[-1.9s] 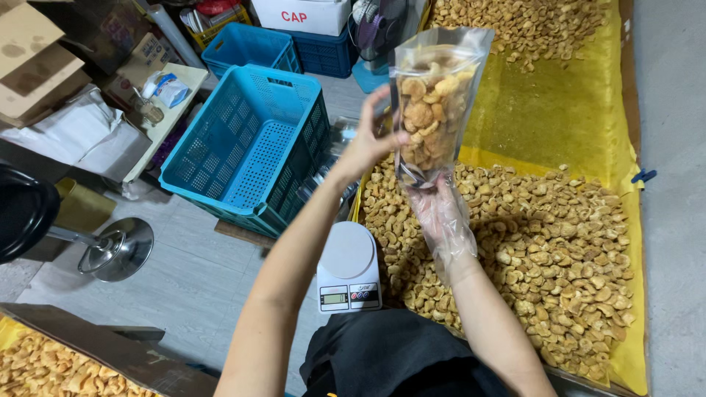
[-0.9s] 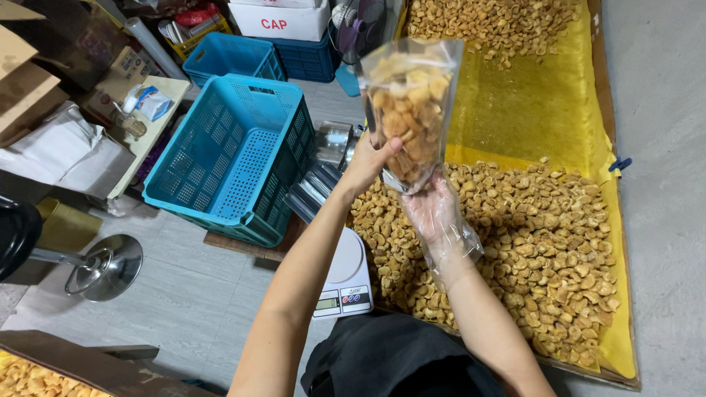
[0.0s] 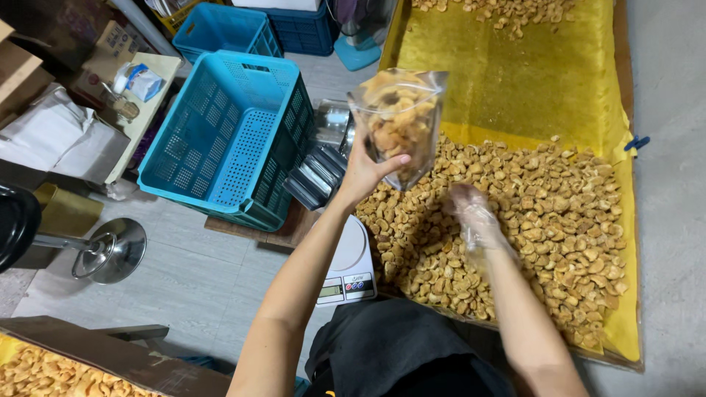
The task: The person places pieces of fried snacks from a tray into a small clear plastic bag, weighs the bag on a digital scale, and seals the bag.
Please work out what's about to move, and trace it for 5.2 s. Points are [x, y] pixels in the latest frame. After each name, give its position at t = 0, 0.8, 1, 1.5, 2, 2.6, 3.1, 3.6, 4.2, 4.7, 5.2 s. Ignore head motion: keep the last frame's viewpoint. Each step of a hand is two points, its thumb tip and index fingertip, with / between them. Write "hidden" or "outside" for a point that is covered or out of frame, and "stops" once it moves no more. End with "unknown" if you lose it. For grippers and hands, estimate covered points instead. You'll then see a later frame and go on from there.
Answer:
clear zip pouch full of snacks: [402, 127] [399, 157] [402, 159] [436, 163] [435, 154] [447, 147] [440, 154] [431, 157] [413, 169] [411, 165] [402, 208]
left hand: [409, 161]/[364, 108] [403, 188]/[366, 142] [409, 189]/[365, 140] [438, 198]/[407, 141] [432, 193]/[402, 134] [447, 187]/[416, 135] [443, 156]/[441, 64] [436, 129]/[430, 123] [402, 149]/[406, 147] [422, 133]/[401, 147] [397, 164]/[386, 159]
right hand: [457, 192]/[447, 187] [442, 239]/[444, 218] [453, 214]/[449, 206] [463, 143]/[441, 114] [516, 106]/[517, 87] [444, 192]/[427, 187] [450, 187]/[431, 177] [442, 194]/[429, 184] [438, 202]/[415, 191] [426, 202]/[413, 194] [445, 210]/[437, 194]

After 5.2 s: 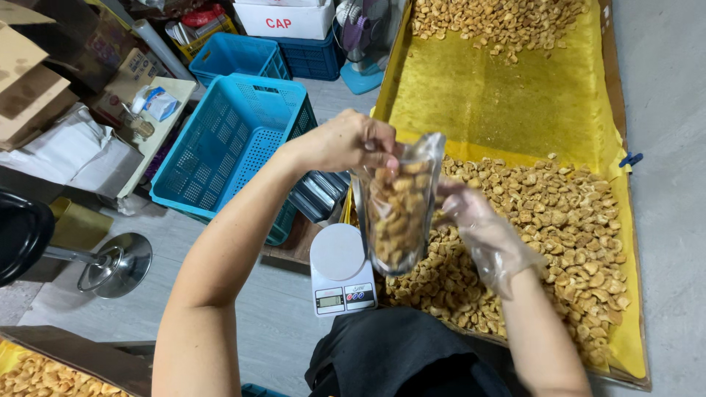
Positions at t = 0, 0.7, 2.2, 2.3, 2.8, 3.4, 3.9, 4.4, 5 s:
clear zip pouch full of snacks: [398, 206] [391, 280] [410, 286] [411, 288] [401, 285] [302, 214] [261, 179] [263, 202] [260, 201]
left hand: [393, 164]/[383, 161] [388, 234]/[383, 225] [391, 240]/[381, 231] [379, 243]/[368, 234] [374, 228]/[379, 205] [282, 184]/[295, 179] [260, 168]/[252, 150] [266, 185]/[262, 172] [283, 194]/[274, 182]
right hand: [441, 210]/[433, 196] [410, 221]/[394, 216] [439, 227]/[429, 226] [440, 227]/[431, 223] [412, 227]/[404, 219] [371, 194]/[361, 191] [303, 179]/[302, 169] [267, 171]/[262, 170] [264, 162]/[254, 163]

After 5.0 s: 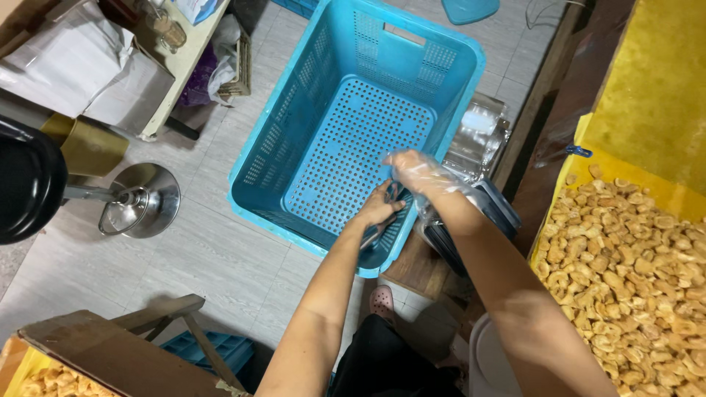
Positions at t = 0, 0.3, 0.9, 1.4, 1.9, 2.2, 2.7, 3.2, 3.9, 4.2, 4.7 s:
clear zip pouch full of snacks: [381, 218] [358, 225] hidden hidden hidden hidden hidden hidden hidden hidden hidden
clear silver-backed zip pouch: hidden hidden [411, 245] [599, 324] outside outside outside outside outside outside outside
left hand: [404, 204]/[387, 177] [399, 194]/[397, 190] [398, 256]/[402, 252] [618, 374]/[610, 366] outside outside outside outside outside/[683, 313] [687, 335]/[682, 308] [659, 310]/[642, 311]
right hand: [400, 170]/[381, 164] [481, 189]/[477, 177] [530, 305]/[525, 291] outside/[666, 367] outside outside outside outside outside outside outside

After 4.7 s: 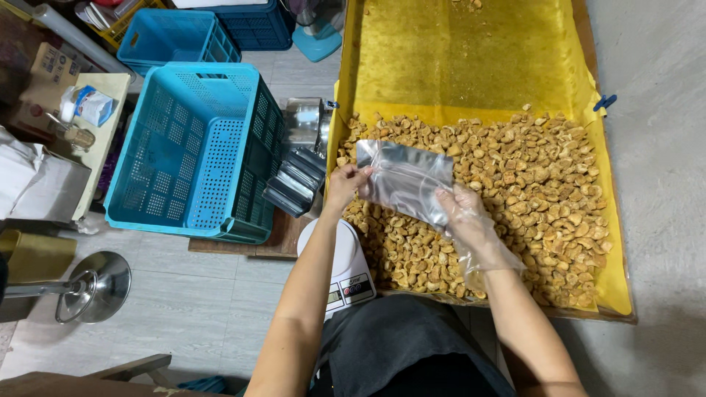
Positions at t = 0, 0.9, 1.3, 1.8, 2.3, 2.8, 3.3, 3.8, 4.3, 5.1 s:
clear silver-backed zip pouch: [405, 182] [432, 173] [414, 173] [389, 146] [365, 149] [362, 153] [395, 169] [433, 185] [425, 184] [375, 182]
handful of fried snack pieces: hidden hidden hidden hidden hidden hidden [435, 187] [454, 174] [437, 167] hidden
left hand: [367, 172]/[364, 179] [373, 162]/[377, 167] [402, 185]/[409, 175] [369, 160]/[388, 126] [353, 167]/[361, 131] [348, 169]/[358, 134] [382, 181]/[393, 148] [425, 195]/[426, 158] [421, 189]/[425, 158] [375, 180]/[369, 152]
right hand: [434, 194]/[426, 196] [468, 183]/[466, 182] [419, 181]/[419, 173] [422, 140]/[429, 122] [386, 175]/[395, 139] [391, 175]/[394, 168] [437, 164]/[434, 161] [469, 139]/[461, 140] [445, 134]/[433, 129] [386, 247]/[387, 209]

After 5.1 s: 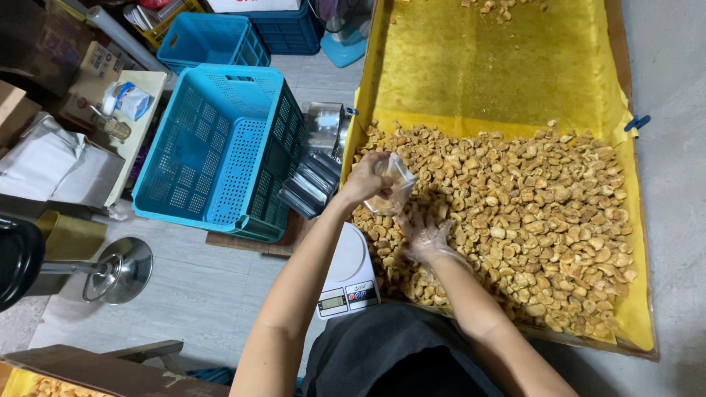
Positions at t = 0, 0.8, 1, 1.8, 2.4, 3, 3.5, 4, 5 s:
clear silver-backed zip pouch: [390, 185] [421, 185] [436, 190] [437, 195] [429, 191] [417, 190] [412, 188] [422, 191] [421, 190]
handful of fried snack pieces: hidden [477, 178] [472, 159] [446, 159] hidden hidden hidden hidden hidden
handful of fried snack pieces: hidden hidden hidden hidden hidden hidden [466, 234] [457, 187] hidden
left hand: [390, 183]/[386, 155] [411, 189]/[412, 155] [433, 195]/[432, 159] [432, 191]/[432, 158] [433, 187]/[434, 159] [411, 181]/[414, 155] [408, 187]/[411, 155] [413, 190]/[426, 159] [416, 188]/[429, 160]
right hand: [397, 252]/[401, 214] [478, 172]/[478, 150] [483, 153]/[479, 134] [433, 166]/[428, 145] [433, 166]/[436, 156] [446, 250]/[458, 214] [457, 253]/[457, 234] [452, 187]/[446, 183] [460, 231]/[459, 216]

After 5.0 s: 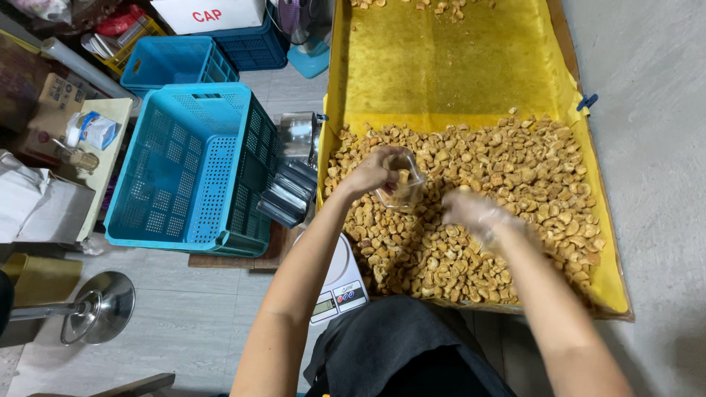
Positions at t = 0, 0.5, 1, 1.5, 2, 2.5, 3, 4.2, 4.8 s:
handful of fried snack pieces: hidden [440, 228] [434, 148] [412, 165] hidden hidden hidden hidden hidden
handful of fried snack pieces: hidden hidden hidden hidden hidden [500, 192] [458, 160] [413, 161] hidden
left hand: [397, 180]/[406, 152] [391, 178]/[394, 149] [393, 183]/[401, 152] [402, 185]/[410, 157] [390, 184]/[406, 156] [393, 189]/[402, 161] [404, 181]/[413, 148] [398, 176]/[408, 149] [382, 180]/[398, 166]
right hand: [442, 216]/[441, 202] [457, 271]/[446, 251] [427, 165]/[424, 149] [414, 172]/[407, 153] [485, 196]/[490, 176] [485, 216]/[492, 182] [442, 166]/[439, 166] [421, 156]/[411, 139] [419, 251]/[417, 226]

